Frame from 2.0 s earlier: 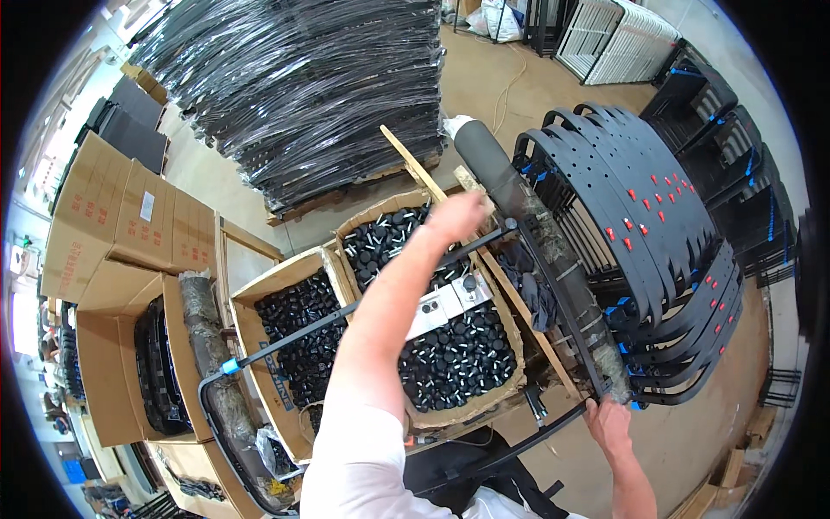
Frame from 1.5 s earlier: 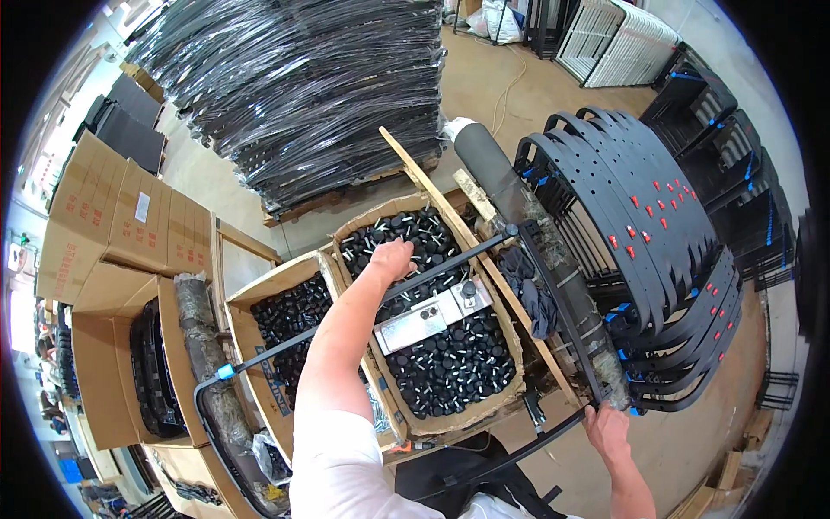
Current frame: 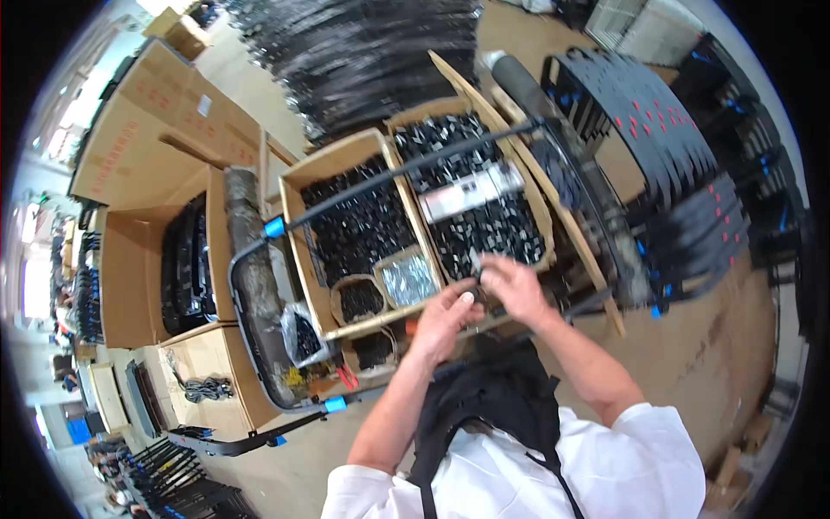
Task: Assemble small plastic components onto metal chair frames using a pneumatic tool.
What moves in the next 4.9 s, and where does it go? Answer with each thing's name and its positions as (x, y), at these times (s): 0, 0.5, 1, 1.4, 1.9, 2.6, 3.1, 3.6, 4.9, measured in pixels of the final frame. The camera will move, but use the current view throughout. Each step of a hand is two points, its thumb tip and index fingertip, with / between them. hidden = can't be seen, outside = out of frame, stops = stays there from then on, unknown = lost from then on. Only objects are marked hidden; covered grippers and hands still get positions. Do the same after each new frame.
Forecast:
black threaded knob: (479, 267) (527, 327) (504, 269) (435, 182) (389, 168) (375, 172) (391, 167) hidden hidden
black threaded knob: (468, 297) (461, 353) (471, 359) (470, 351) (462, 351) (463, 354) (454, 354) (458, 351) (452, 356)
left hand: (464, 294)/(472, 286) (463, 361)/(460, 347) (470, 371)/(477, 355) (466, 368)/(476, 356) (469, 373)/(471, 362) (476, 370)/(467, 354) (478, 367)/(478, 351) (474, 370)/(469, 354) (481, 365)/(478, 351)
right hand: (489, 275)/(483, 259) (531, 333)/(526, 317) (506, 281)/(506, 264) (439, 194)/(430, 180) (401, 169)/(385, 168) (371, 177)/(385, 167) (393, 172)/(399, 158) (376, 178)/(385, 167) (388, 169)/(398, 160)

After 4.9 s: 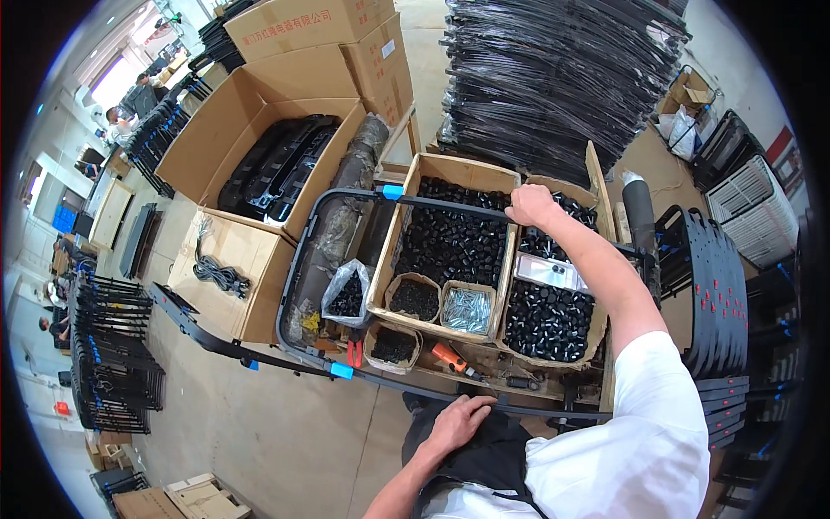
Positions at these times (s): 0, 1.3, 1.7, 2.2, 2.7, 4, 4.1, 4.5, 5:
right hand: (513, 209)/(523, 207) (515, 210)/(522, 196) (508, 203)/(527, 203) (524, 216)/(529, 206) (522, 209)/(524, 204) (533, 217)/(534, 207) (529, 213)/(528, 206) (529, 209)/(529, 206) (526, 207)/(526, 204)

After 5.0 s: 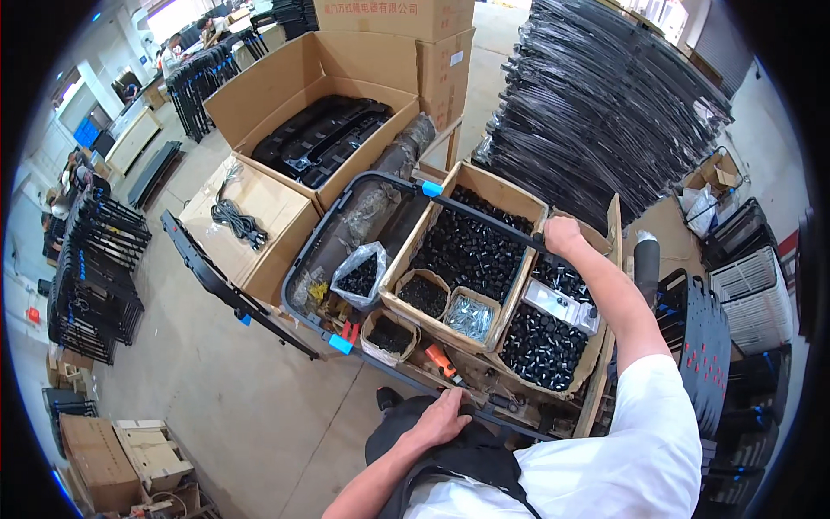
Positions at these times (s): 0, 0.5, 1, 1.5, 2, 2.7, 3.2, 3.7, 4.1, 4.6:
black power cord: (239, 222) (239, 222) (239, 222) (239, 222) (239, 222) (234, 223) (222, 208) (173, 167) (92, 131) (302, 268)
left hand: (471, 417)/(471, 397) (464, 416)/(479, 403) (464, 408)/(473, 401) (479, 410)/(479, 393) (350, 303)/(346, 288) (235, 213)/(222, 223) (222, 189)/(225, 193) (184, 155)/(184, 146) (109, 120)/(109, 109) (319, 282)/(326, 271)
right hand: (547, 237)/(547, 235) (551, 244)/(551, 241) (530, 241)/(537, 233) (534, 239)/(540, 229) (523, 267)/(531, 248) (474, 404)/(494, 419) (479, 430)/(490, 427) (483, 424)/(488, 420) (487, 424)/(491, 419) (479, 420)/(486, 416)

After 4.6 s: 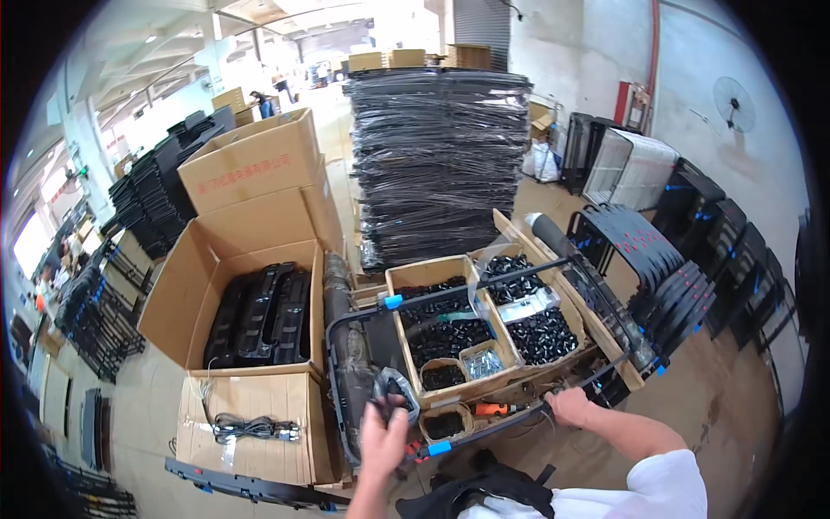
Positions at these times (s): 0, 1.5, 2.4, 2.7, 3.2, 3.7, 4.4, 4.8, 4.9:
black power cord: (386, 409) (458, 409) (506, 466) (514, 438) (512, 494) (485, 500) (452, 498) (424, 486) (422, 485)
left hand: (399, 412)/(395, 402) (467, 416)/(470, 427) (488, 488)/(471, 496) (431, 508)/(408, 492) (433, 471)/(448, 459) (436, 482)/(427, 481) (409, 484)/(413, 476) (393, 469)/(399, 464) (394, 468)/(400, 463)
right hand: (556, 408)/(556, 402) (465, 327)/(460, 333) (488, 336)/(479, 342) (495, 438)/(477, 440) (511, 488)/(497, 486) (495, 495)/(484, 494) (468, 494)/(461, 500) (444, 487)/(440, 491) (442, 486)/(439, 490)

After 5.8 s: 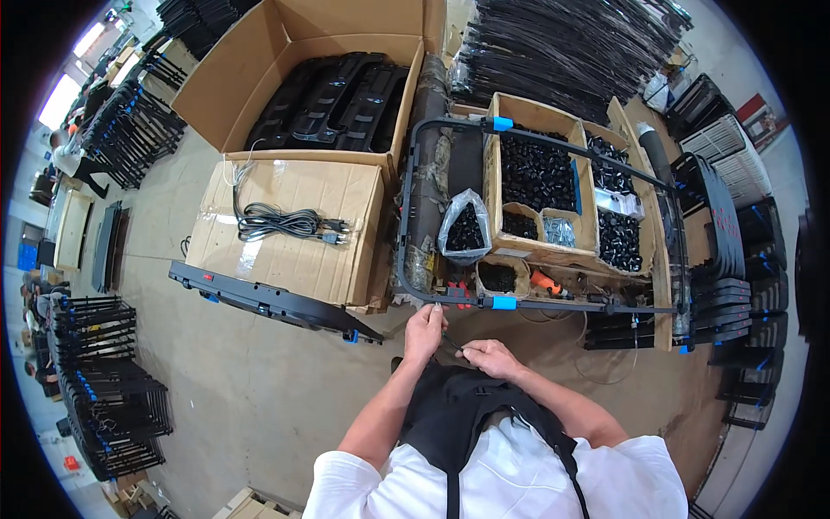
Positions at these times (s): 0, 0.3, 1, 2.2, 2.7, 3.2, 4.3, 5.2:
black power cord: (450, 344) (454, 336) (443, 336) (430, 317) (429, 307) (423, 275) (429, 281) (429, 278)
left hand: (440, 306)/(446, 312) (438, 305)/(444, 309) (444, 358)/(450, 363) (423, 357)/(429, 354) (425, 328)/(431, 325) (435, 312)/(439, 315) stops
right hand: (466, 351)/(460, 355) (461, 351)/(454, 355) (444, 333)/(436, 336) (435, 225)/(437, 241) (446, 241)/(453, 249) (412, 234)/(419, 236) (466, 240)/(460, 236) (470, 226)/(469, 222)

